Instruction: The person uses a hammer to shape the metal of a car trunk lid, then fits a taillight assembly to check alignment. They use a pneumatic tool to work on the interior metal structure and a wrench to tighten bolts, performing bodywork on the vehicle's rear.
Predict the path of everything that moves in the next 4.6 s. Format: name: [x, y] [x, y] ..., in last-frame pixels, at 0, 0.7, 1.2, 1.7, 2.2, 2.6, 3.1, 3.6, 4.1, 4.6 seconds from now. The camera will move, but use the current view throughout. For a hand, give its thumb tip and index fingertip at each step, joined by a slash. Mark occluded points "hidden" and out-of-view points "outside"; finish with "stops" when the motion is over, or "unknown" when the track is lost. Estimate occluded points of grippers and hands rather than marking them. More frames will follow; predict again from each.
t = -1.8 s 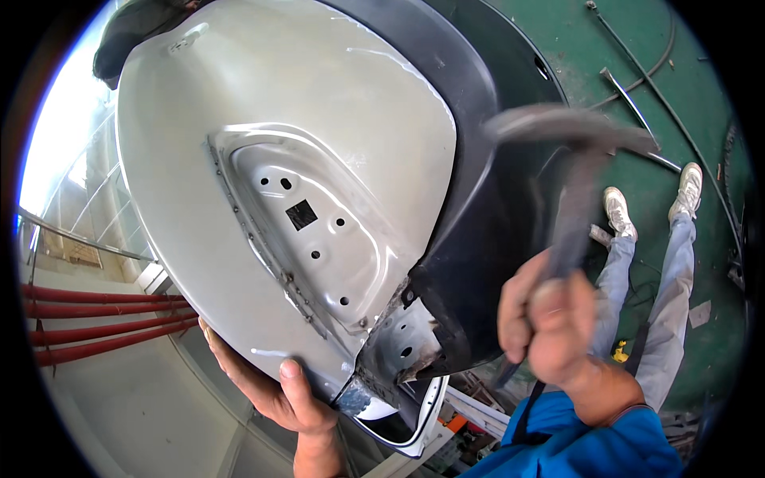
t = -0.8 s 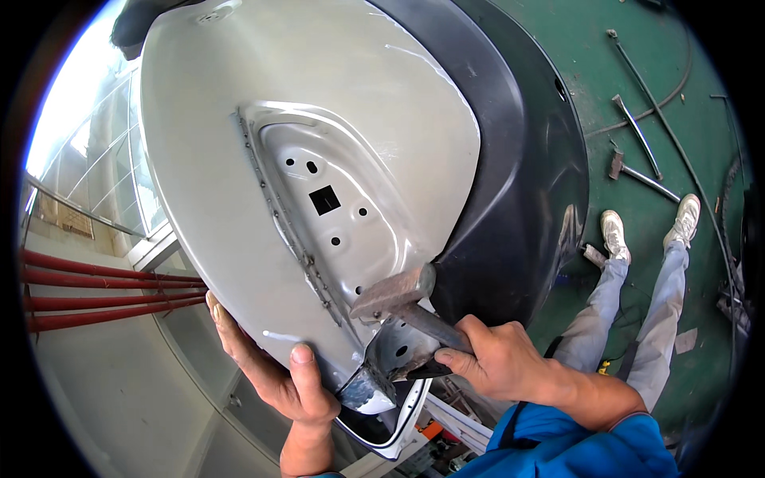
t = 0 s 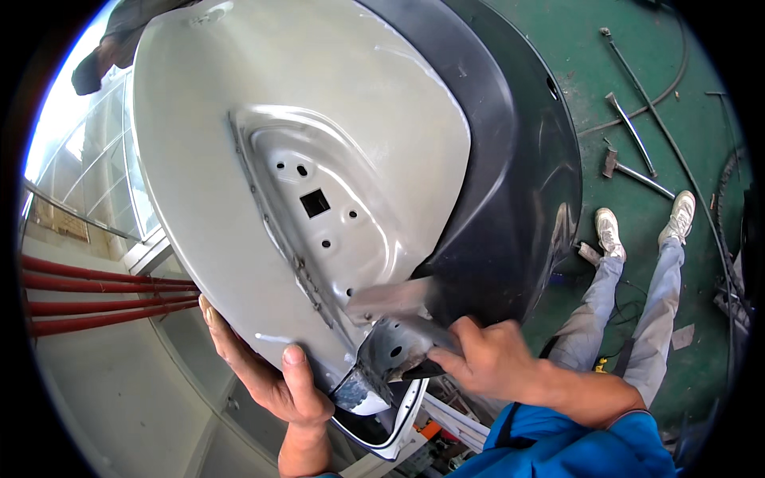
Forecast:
slim metal body hammer: [424, 326] [421, 329] [445, 313] [441, 327] [449, 329] [439, 313] [416, 321] [438, 310] [434, 302] [501, 277]
right hand: [445, 353]/[473, 337] [429, 356]/[455, 344] [435, 353]/[462, 340] [429, 354]/[456, 341] [434, 352]/[458, 337] [434, 360]/[456, 347] [423, 353]/[431, 371] [423, 357]/[439, 351] [436, 348]/[445, 350] [467, 343]/[464, 349]

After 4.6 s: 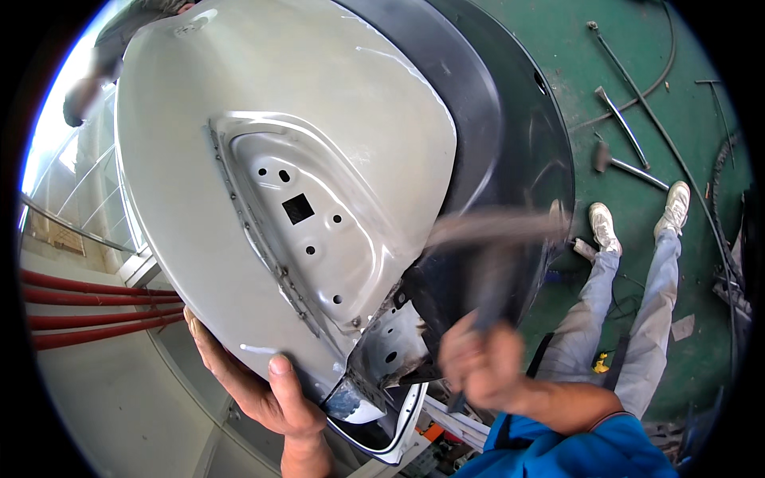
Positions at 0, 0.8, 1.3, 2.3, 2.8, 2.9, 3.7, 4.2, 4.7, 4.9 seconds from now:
slim metal body hammer: [493, 277] [434, 301] [403, 335] [405, 329] [557, 259] [524, 283] [411, 335] [439, 335] [471, 318] [470, 309]
right hand: [459, 347]/[457, 353] [431, 358]/[445, 355] [422, 368]/[435, 357] [425, 371]/[444, 361] [445, 362]/[459, 354] [434, 366]/[451, 358] [425, 372]/[443, 354] [435, 371]/[456, 354] stops

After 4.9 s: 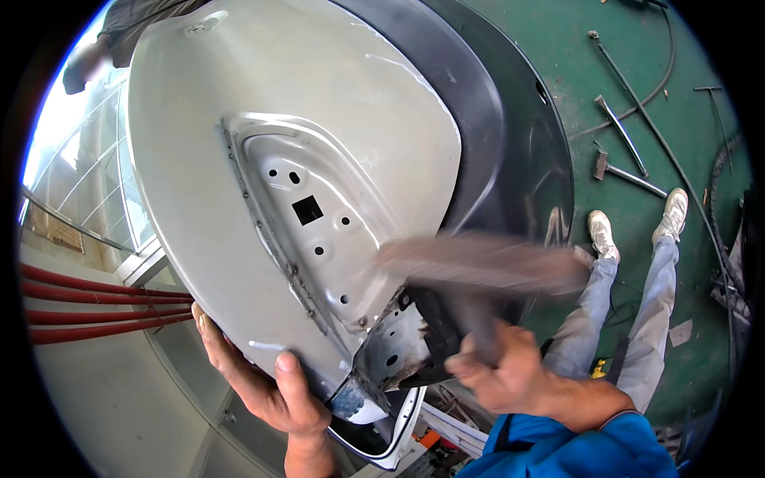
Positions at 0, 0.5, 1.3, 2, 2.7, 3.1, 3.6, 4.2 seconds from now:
slim metal body hammer: [476, 308] [422, 324] [405, 328] [448, 303] [423, 326] [430, 338] [431, 335] [421, 338]
silver car trunk lid: [283, 178] [284, 176] [287, 173] [285, 179] [271, 190] [270, 188] [269, 185] hidden
right hand: [437, 369]/[458, 356] [425, 373]/[439, 364] [417, 374]/[425, 380] [436, 372]/[433, 382] [433, 362]/[450, 350] [429, 378]/[447, 371] [429, 373]/[448, 356] [421, 374]/[439, 358]

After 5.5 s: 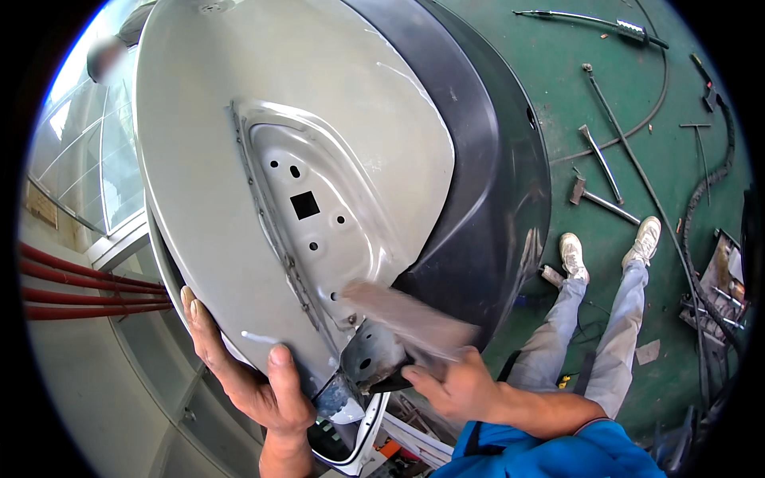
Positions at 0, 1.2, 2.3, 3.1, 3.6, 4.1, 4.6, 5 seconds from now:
slim metal body hammer: [423, 348] [408, 328] [382, 280] [473, 276] [689, 206] [697, 192] hidden hidden
silver car trunk lid: hidden [280, 171] [280, 170] [281, 148] [280, 150] [279, 153] [235, 153] [235, 153]
red taillight assembly: hidden hidden hidden hidden hidden hidden [141, 290] [178, 228]
right hand: [402, 372]/[420, 360] [400, 369]/[416, 356] [385, 330]/[408, 326] [463, 339]/[474, 327] [683, 237]/[684, 240] [689, 278]/[690, 279] [597, 215]/[594, 182] [269, 366]/[240, 349]

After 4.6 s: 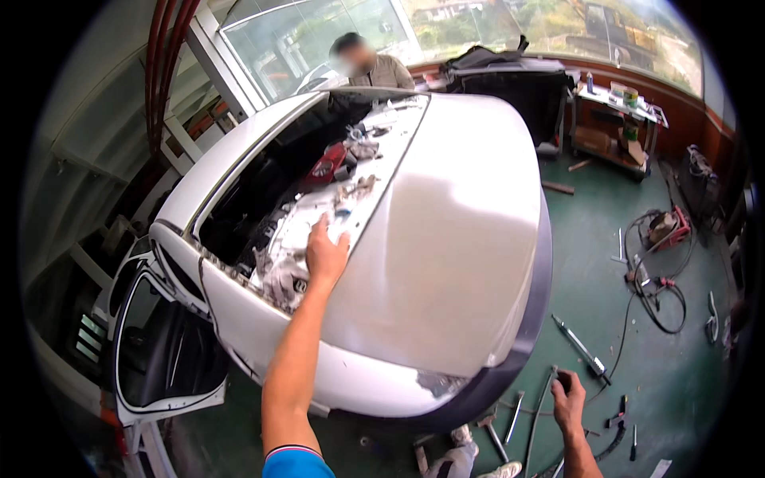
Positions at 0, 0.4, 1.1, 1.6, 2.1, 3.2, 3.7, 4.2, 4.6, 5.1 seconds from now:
red taillight assembly: [325, 166] [325, 168] [301, 149] [453, 204] [628, 270] [544, 368] [537, 332] [516, 325] [512, 327] [509, 332]
left hand: [345, 236]/[326, 220] [304, 188]/[306, 194] [288, 166]/[283, 168] [355, 268]/[335, 245] [586, 358]/[578, 338] [491, 415]/[476, 401] [494, 391]/[477, 379] [483, 377]/[461, 374] stops
right hand: [551, 388]/[555, 381] [410, 345]/[410, 321] [406, 343]/[408, 323] [517, 215]/[482, 243] [571, 280]/[553, 306] [490, 338]/[490, 344] [531, 288]/[525, 306] [518, 302]/[510, 299] stops

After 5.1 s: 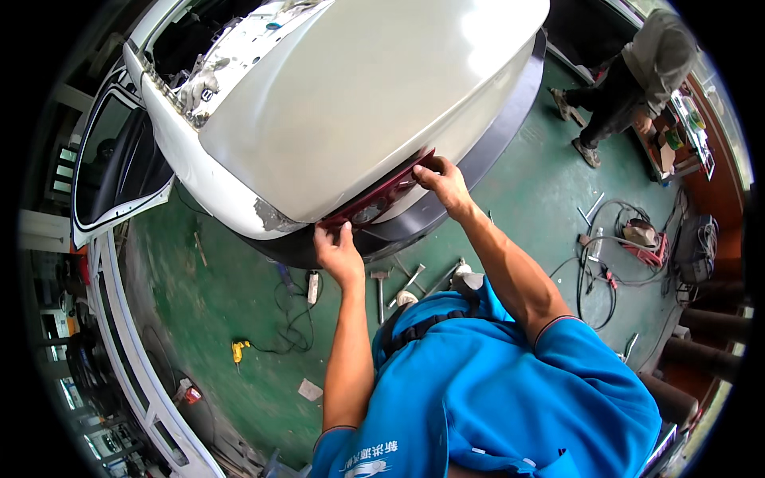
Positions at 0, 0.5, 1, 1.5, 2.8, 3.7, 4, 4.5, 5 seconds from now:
left hand: [347, 224]/[326, 217] [347, 225]/[326, 216] [348, 223]/[327, 216] [346, 224]/[322, 216] [350, 215]/[316, 214] [350, 217]/[330, 209] [350, 213]/[336, 208] [356, 199]/[333, 205] [356, 204]/[334, 198]
right hand: [419, 167]/[423, 163] [419, 166]/[424, 161] [421, 166]/[424, 161] [417, 165]/[418, 164] [416, 159]/[419, 159] [397, 185]/[419, 174] [388, 188]/[412, 176] [387, 184]/[397, 177] [390, 184]/[403, 168]

